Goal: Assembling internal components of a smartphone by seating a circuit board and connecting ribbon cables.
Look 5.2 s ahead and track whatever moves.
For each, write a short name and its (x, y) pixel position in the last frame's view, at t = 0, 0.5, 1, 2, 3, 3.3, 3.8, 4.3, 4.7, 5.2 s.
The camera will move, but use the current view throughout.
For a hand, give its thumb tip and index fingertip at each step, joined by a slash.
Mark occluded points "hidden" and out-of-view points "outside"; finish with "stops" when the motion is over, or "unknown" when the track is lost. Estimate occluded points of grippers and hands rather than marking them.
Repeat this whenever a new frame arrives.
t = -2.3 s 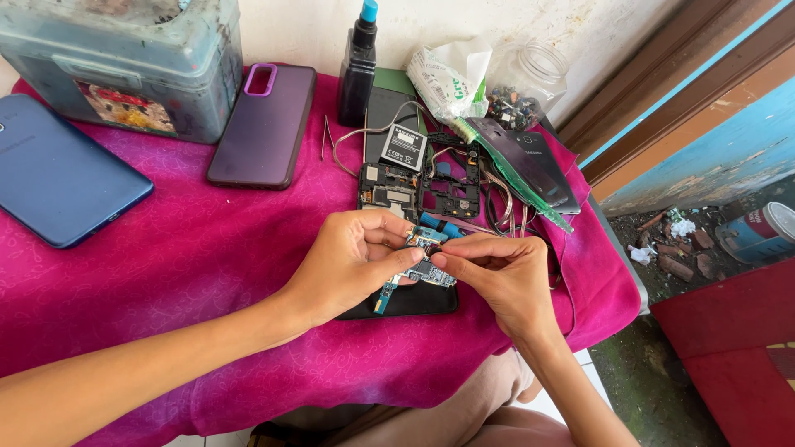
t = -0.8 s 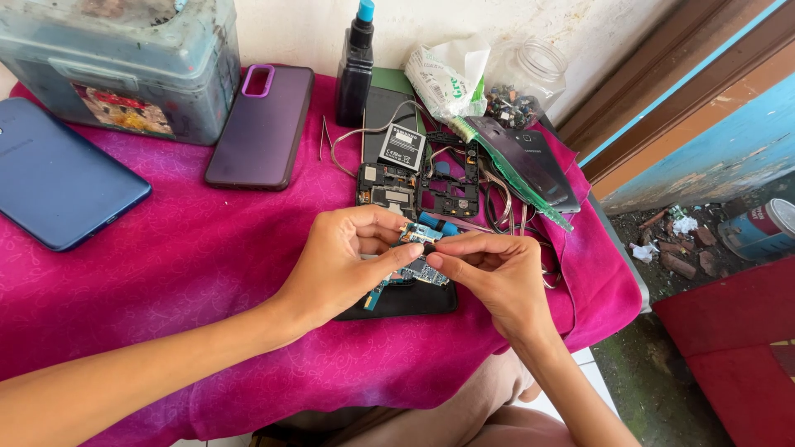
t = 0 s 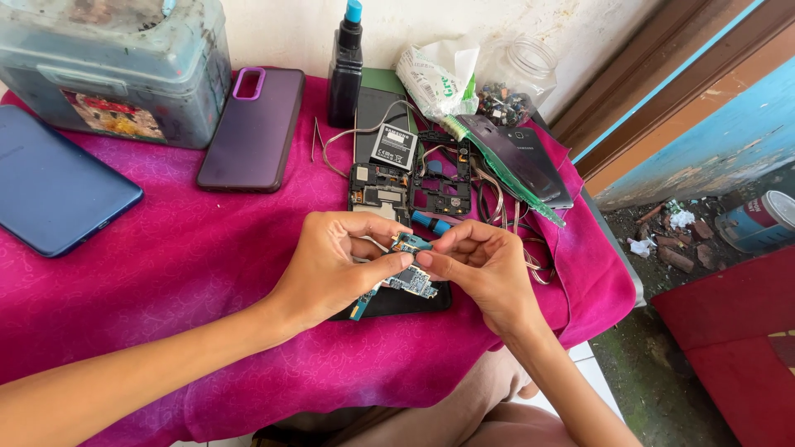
blue circuit board: (406, 269) (402, 272) (402, 272) (409, 260) (424, 237) (433, 232) (439, 212) (436, 212) stops
open smartphone chassis: (379, 201) (379, 201) (379, 201) (379, 201) (379, 201) (379, 201) (379, 201) (382, 227) (371, 228) (361, 203)
left hand: (408, 261)/(408, 232) (405, 262)/(404, 237) (405, 264)/(405, 239) (410, 225)/(421, 222) (397, 215)/(406, 203) (414, 232)/(415, 204) (365, 232)/(349, 175) (366, 229)/(347, 175) (365, 213)/(356, 174) (353, 183)/(359, 158)
right hand: (421, 260)/(433, 250) (415, 263)/(432, 241) (416, 265)/(430, 242) (416, 249)/(414, 238) (423, 255)/(405, 253) (457, 247)/(437, 240) (455, 235)/(450, 230) stops

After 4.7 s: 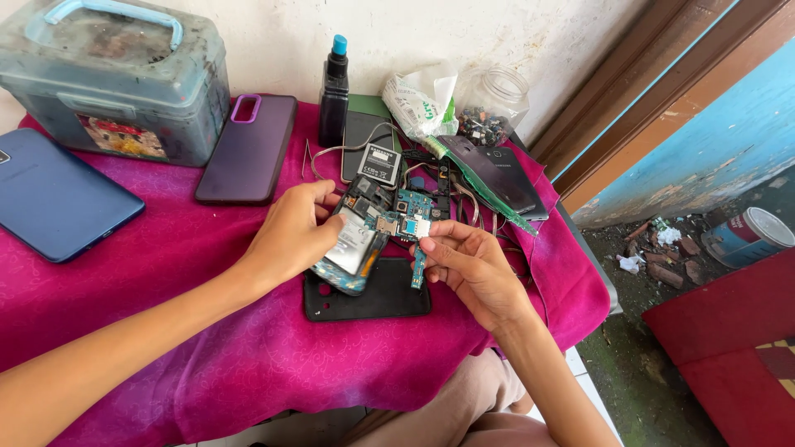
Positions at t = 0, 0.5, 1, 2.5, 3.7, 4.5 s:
open smartphone chassis: (354, 236) (343, 212) (380, 236) (383, 247) (375, 254) (374, 259)
left hand: (349, 223)/(341, 188) (336, 194)/(343, 172) (370, 226)/(376, 187) (379, 224)/(394, 194) (365, 220)/(389, 196) (367, 226)/(389, 198)
right hand: (425, 243)/(422, 236) (426, 239)/(424, 232) (424, 246)/(428, 236) (421, 246)/(424, 234) (418, 238)/(430, 214) (425, 242)/(431, 208)

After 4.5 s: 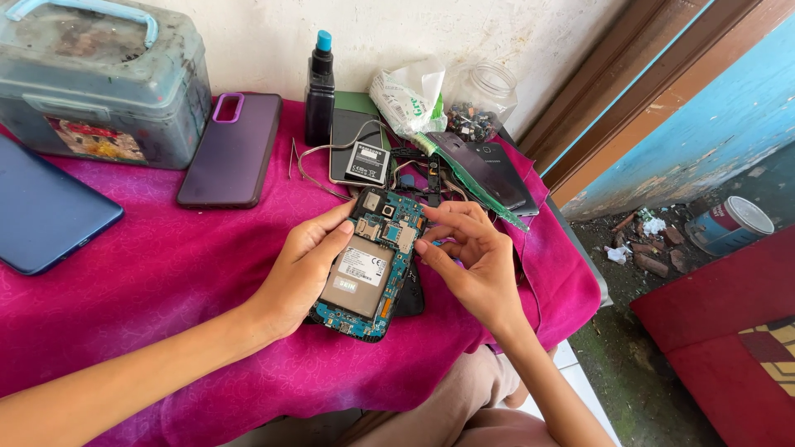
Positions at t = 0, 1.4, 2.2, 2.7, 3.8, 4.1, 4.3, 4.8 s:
blue circuit board: (396, 228) (400, 238) (398, 237) (398, 240) stops
left hand: (359, 230)/(382, 199) (365, 235)/(382, 199) (363, 237)/(377, 201) (380, 239)/(378, 194) (392, 263)/(382, 199) (391, 269)/(381, 200) (390, 266)/(379, 198) (389, 262)/(375, 196)
right hand: (419, 244)/(425, 209) (429, 233)/(432, 235) (427, 235)/(425, 219) (423, 240)/(424, 227) (429, 249)/(429, 236) (425, 247)/(427, 235) (426, 245)/(425, 233) (420, 262)/(425, 231)

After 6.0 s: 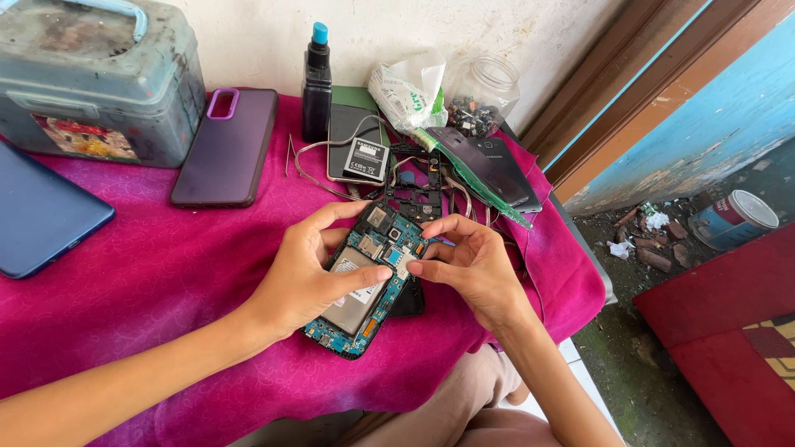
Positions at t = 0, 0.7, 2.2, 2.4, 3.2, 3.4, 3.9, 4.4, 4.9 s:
left hand: (390, 275)/(376, 205) (394, 252)/(394, 210) stops
right hand: (409, 270)/(423, 239) (416, 258)/(431, 237) (397, 284)/(416, 223) (396, 277)/(417, 221) (402, 278)/(413, 218) (404, 291)/(412, 216) (409, 283)/(417, 215) (406, 290)/(418, 221) (398, 294)/(413, 221)

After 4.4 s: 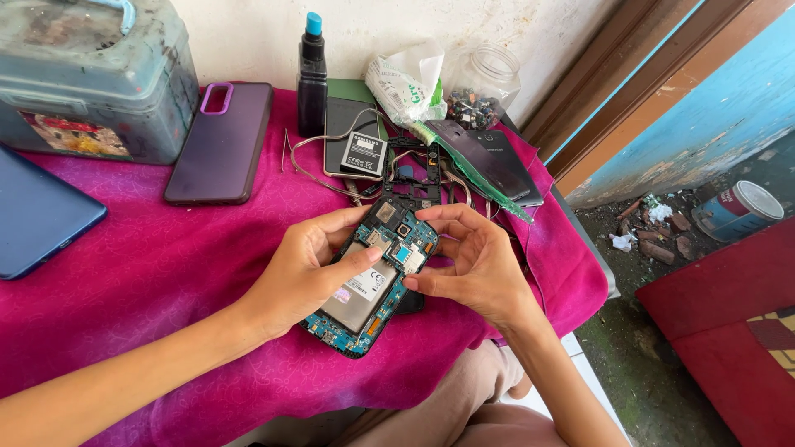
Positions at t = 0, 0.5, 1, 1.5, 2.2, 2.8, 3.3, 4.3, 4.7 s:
left hand: (395, 253)/(397, 208) (392, 253)/(393, 209) (394, 267)/(394, 221) (393, 272)/(386, 212) (392, 308)/(387, 209) (398, 296)/(395, 211) (392, 257)/(400, 215) stops
right hand: (404, 286)/(417, 216) (397, 290)/(412, 216) (395, 291)/(415, 219) (394, 286)/(413, 215) (393, 279)/(412, 208) (406, 257)/(417, 218) (405, 254)/(417, 216) (402, 284)/(414, 220) (405, 286)/(414, 217)

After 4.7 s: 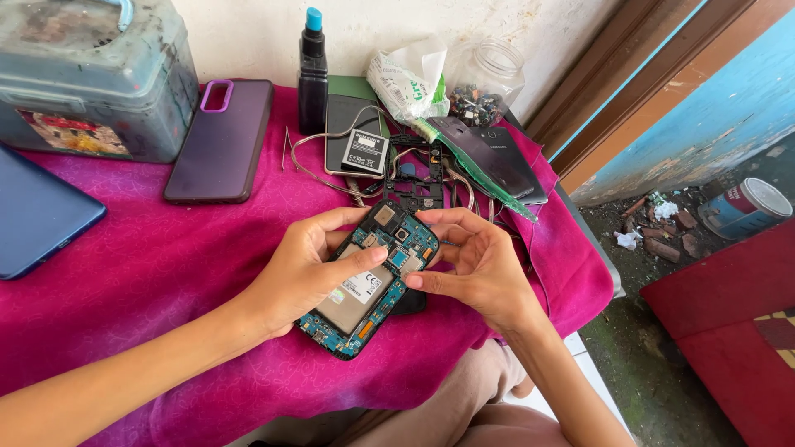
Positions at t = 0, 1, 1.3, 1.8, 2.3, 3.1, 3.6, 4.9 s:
blue circuit board: (400, 252) (396, 245) (396, 246) (398, 248) (394, 239) (386, 227) (387, 229) (381, 221)
open smartphone chassis: (368, 279) (367, 273) (365, 270) (366, 272) (366, 266) (359, 252) stops
left hand: (393, 256)/(393, 217) (390, 251)/(387, 210) (392, 251)/(390, 206) (395, 252)/(391, 202) (391, 244)/(384, 196) (380, 235)/(368, 186) (380, 238)/(367, 185) (375, 228)/(361, 180)
right hand: (406, 285)/(415, 215) (416, 256)/(411, 210) (418, 248)/(411, 210) (416, 246)/(413, 211) (414, 237)/(410, 205) (375, 286)/(383, 238) (371, 287)/(385, 243) (373, 274)/(399, 181)

